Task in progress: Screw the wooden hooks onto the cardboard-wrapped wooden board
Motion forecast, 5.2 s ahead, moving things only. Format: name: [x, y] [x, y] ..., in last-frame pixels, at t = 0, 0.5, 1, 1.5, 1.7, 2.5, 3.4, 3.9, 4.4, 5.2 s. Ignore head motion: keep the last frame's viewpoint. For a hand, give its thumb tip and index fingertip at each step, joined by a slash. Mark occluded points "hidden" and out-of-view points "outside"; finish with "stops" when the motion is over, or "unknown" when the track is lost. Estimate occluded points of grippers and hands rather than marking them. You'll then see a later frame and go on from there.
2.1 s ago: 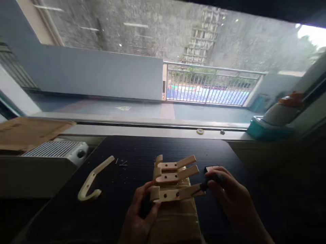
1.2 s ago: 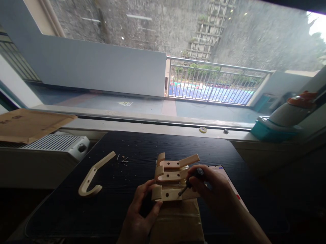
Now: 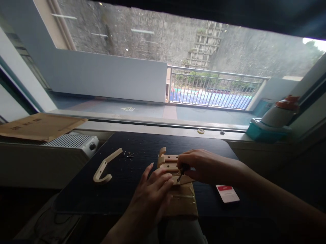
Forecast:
left hand: [166, 193]/[178, 185] [183, 201]/[184, 183] [184, 203]/[187, 183] [168, 186]/[178, 175] [167, 184]/[176, 177] [158, 183]/[167, 165] [155, 182]/[163, 171] [155, 182]/[163, 171] [155, 181]/[162, 170] [177, 211]/[180, 189]
right hand: [187, 171]/[184, 176] [182, 171]/[181, 167] [182, 169]/[185, 169] [184, 168]/[185, 170] [186, 168]/[184, 166] [190, 167]/[187, 170] [186, 166]/[189, 169] [189, 167]/[188, 172] [189, 167]/[188, 172] [184, 167]/[186, 170]

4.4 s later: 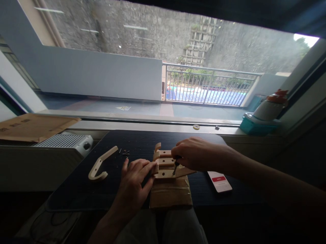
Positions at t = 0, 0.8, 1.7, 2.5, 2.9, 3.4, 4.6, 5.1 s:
left hand: [150, 175]/[157, 164] [173, 202]/[175, 181] stops
right hand: [181, 159]/[181, 164] [178, 159]/[179, 162] [183, 159]/[182, 164] [181, 159]/[181, 164] [181, 159]/[181, 161] [182, 159]/[183, 163] [172, 159]/[175, 162] [181, 159]/[180, 164]

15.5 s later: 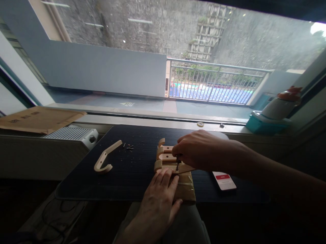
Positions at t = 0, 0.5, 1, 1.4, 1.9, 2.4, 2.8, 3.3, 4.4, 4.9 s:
left hand: [176, 198]/[180, 177] [177, 198]/[180, 178] [176, 198]/[179, 177] [176, 197]/[180, 177] [177, 197]/[178, 175] [178, 198]/[178, 175] [178, 198]/[178, 175] [177, 198]/[178, 176] [182, 203]/[179, 180] [181, 202]/[179, 179]
right hand: [184, 157]/[184, 161] [185, 154]/[188, 158] [183, 154]/[185, 157] [185, 156]/[185, 160] [183, 151]/[181, 154] [181, 151]/[186, 155] [182, 152]/[187, 157] [182, 155]/[177, 157] [176, 154]/[179, 153] [181, 155]/[179, 154]

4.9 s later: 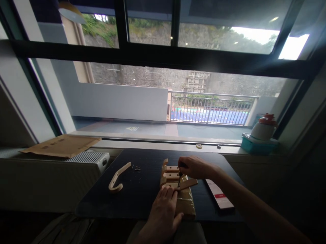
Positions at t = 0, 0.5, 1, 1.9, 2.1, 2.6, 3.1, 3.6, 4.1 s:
black-handled screwdriver: [180, 174] [179, 171] [177, 171] [182, 174] [183, 176] [185, 174] [184, 174] [184, 168] [180, 172]
left hand: [184, 214]/[181, 193] [177, 214]/[179, 193] [175, 216]/[178, 193] [177, 214]/[180, 193] [176, 216]/[180, 193] [176, 215]/[180, 193] [176, 215]/[180, 194] [178, 213]/[180, 193] [178, 212]/[180, 192]
right hand: [181, 169]/[180, 170] [179, 168]/[176, 167] [176, 166]/[179, 168] [183, 170]/[185, 175] [183, 168]/[187, 176] [184, 167]/[189, 173] [184, 167]/[189, 172] [186, 169]/[187, 170] [181, 172]/[184, 174]

